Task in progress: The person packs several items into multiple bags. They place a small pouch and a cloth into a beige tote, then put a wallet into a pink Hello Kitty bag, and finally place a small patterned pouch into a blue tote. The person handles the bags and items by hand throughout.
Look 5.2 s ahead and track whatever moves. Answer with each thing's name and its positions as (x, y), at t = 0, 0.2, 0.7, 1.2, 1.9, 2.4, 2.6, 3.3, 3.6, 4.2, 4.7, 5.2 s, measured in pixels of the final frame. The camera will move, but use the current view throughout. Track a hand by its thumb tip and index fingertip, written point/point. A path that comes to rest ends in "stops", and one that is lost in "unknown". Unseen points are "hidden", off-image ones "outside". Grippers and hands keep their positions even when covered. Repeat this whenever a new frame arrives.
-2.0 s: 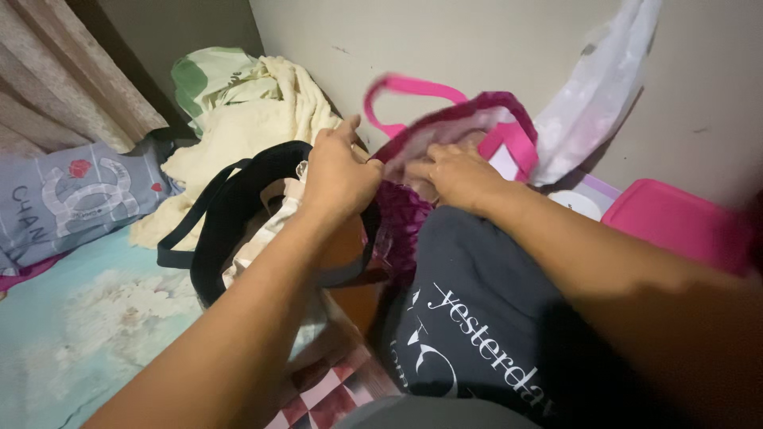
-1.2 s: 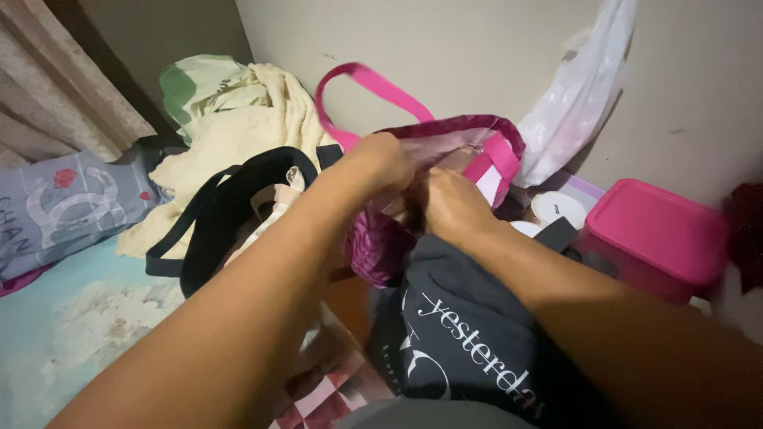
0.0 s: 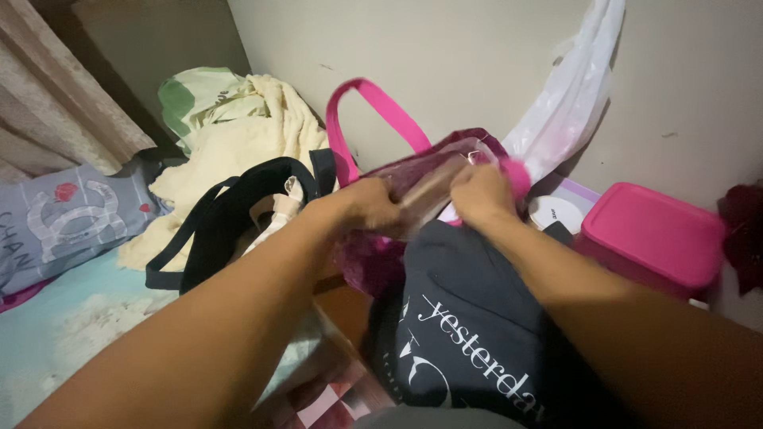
pink Hello Kitty bag: (417, 203) (412, 209) (414, 212) (409, 220) (401, 230) (397, 225) (391, 220) (380, 232) (356, 277) (369, 250) (368, 217) (376, 218)
rose-gold wallet purse: (423, 193) (418, 215) (416, 217) (412, 229) (398, 244) (390, 249) (395, 238) (411, 238) (419, 241) (418, 228) (417, 238) (407, 226)
left hand: (409, 225)/(396, 223) (418, 215)/(407, 222) (415, 237)/(408, 245) (418, 239)/(414, 243) (397, 240)/(397, 240) (400, 200)/(402, 196) (399, 188)/(399, 178) (413, 162)/(426, 177) (430, 161)/(448, 179) (405, 216)/(406, 211) (351, 209)/(357, 194) (365, 212)/(367, 201)
right hand: (457, 185)/(454, 185) (440, 172)/(450, 157) (439, 182)/(464, 173) (441, 182)/(458, 172) (426, 195)/(456, 193) (390, 184)/(408, 175) (393, 161)/(418, 174) (414, 153)/(419, 164) (420, 150)/(429, 167) (511, 121)/(523, 139) (477, 234)/(516, 236) (538, 201)/(506, 175)

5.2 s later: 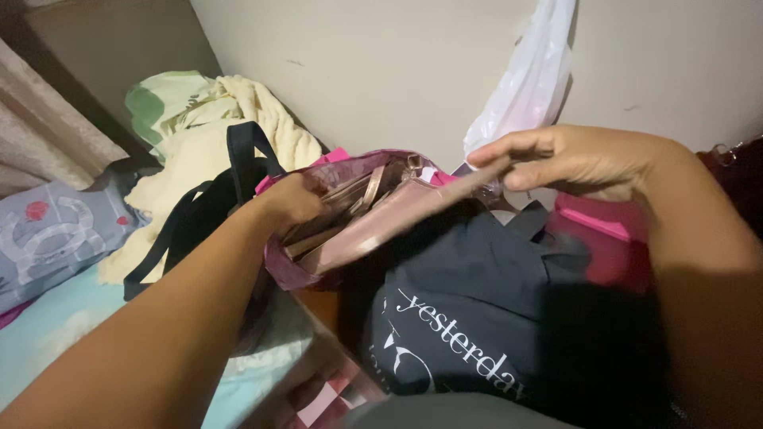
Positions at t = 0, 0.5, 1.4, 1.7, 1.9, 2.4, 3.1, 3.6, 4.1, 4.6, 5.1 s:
pink Hello Kitty bag: (352, 214) (319, 267) (361, 172) (365, 179) (357, 191) (351, 205) (341, 213) (344, 211) (342, 226) (340, 234) (346, 229)
rose-gold wallet purse: (381, 220) (356, 218) (337, 251) (340, 259) (345, 258) (333, 265) (335, 267) (334, 266) (327, 251) (335, 230) (341, 234)
left hand: (340, 209)/(343, 198) (332, 132)/(369, 163) (355, 180)/(368, 177) (353, 206)/(359, 182) (336, 224)/(339, 216) (290, 235)/(281, 216) (279, 268)/(309, 269) (328, 318)/(314, 283) (296, 285)/(273, 282) (272, 265)/(256, 260) (289, 264)/(274, 253)
right hand: (502, 186)/(473, 162) (398, 133)/(394, 127) (360, 196)/(355, 169) (383, 208)/(370, 187) (374, 211)/(379, 204) (356, 220)/(383, 216) (354, 223)/(383, 214) (355, 220)/(374, 200) (322, 235)/(324, 205) (286, 264)/(278, 219) (294, 299)/(257, 236)

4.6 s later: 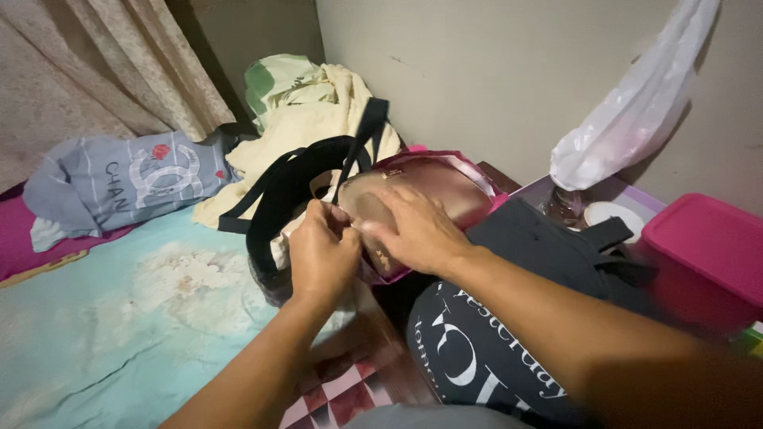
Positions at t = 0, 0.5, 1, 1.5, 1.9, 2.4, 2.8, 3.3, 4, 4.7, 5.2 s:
pink Hello Kitty bag: (417, 214) (419, 214) (417, 211) (424, 206) (425, 205) (426, 206) (395, 218) (394, 218) (393, 219) (438, 188) (443, 197)
rose-gold wallet purse: (415, 209) (419, 215) (422, 210) (427, 212) (424, 217) (405, 257) hidden hidden hidden hidden (430, 187)
left hand: (351, 228)/(339, 220) (362, 234)/(350, 221) (345, 205)/(341, 207) (359, 212)/(361, 202) (365, 213)/(373, 202) (383, 233)/(385, 226) (402, 321)/(406, 238) (417, 301)/(433, 246) (402, 274)/(413, 260) (426, 167)/(421, 160) (423, 139)/(430, 146)
right hand: (366, 229)/(365, 188) (364, 263)/(345, 200) (366, 249)/(348, 203) (374, 253)/(378, 242) (397, 276)/(399, 232) (422, 243)/(427, 240) (433, 222)/(437, 216) (455, 190)/(455, 206) (449, 198)/(451, 206) (444, 199)/(451, 217) (459, 145)/(475, 131)

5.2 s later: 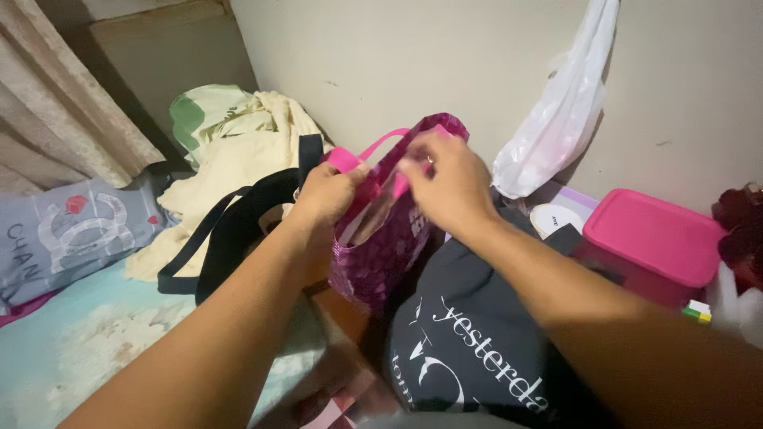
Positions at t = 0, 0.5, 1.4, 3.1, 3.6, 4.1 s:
pink Hello Kitty bag: (393, 220) (382, 222) (409, 218) (480, 148) (472, 153) hidden
rose-gold wallet purse: (379, 212) (374, 192) (386, 210) hidden hidden hidden
left hand: (365, 165)/(373, 171) (369, 103)/(364, 92) (418, 53)/(418, 51) (447, 219)/(446, 238) (438, 236)/(439, 243) (353, 192)/(358, 215)
right hand: (401, 168)/(414, 153) (401, 114)/(404, 118) (415, 38)/(421, 49) outside (574, 30)/(592, 33) unknown

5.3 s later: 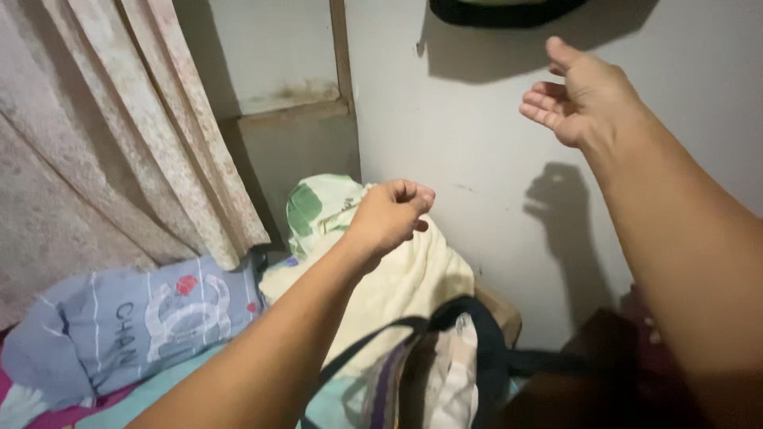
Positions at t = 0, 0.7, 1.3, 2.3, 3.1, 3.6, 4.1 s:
beige tote with blue handles: hidden outside outside outside (541, 25) (499, 82) (390, 187)
left hand: (430, 196)/(431, 201) (423, 184)/(420, 195) (417, 193)/(412, 207) (409, 220)/(408, 225) (391, 240)/(392, 243) (333, 166)/(331, 177) (240, 178)/(287, 193)
right hand: (555, 44)/(550, 68) outside/(571, 28) outside/(557, 16) outside (593, 31)/(572, 35) (535, 136)/(519, 144) (459, 224)/(447, 221)

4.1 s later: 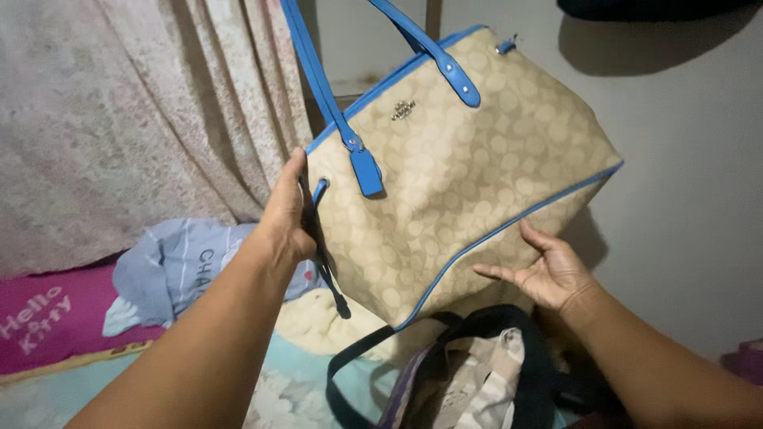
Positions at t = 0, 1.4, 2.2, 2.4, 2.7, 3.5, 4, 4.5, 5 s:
beige tote with blue handles: (453, 173) (524, 325) (501, 301) (526, 338) (522, 350) (517, 362) (517, 352) (525, 376) (532, 371)
left hand: (300, 149)/(344, 169) (480, 279)/(483, 268) (451, 243)/(445, 242) (495, 328)/(499, 306) outside/(570, 422) outside/(547, 427) outside/(539, 423) (558, 415)/(542, 402) (471, 275)/(454, 270)
right hand: (525, 222)/(510, 217) outside/(736, 256) (728, 361)/(702, 402) (750, 365)/(685, 372) outside/(697, 391) (744, 401)/(683, 402) (749, 397)/(691, 395) (753, 423)/(709, 422) outside

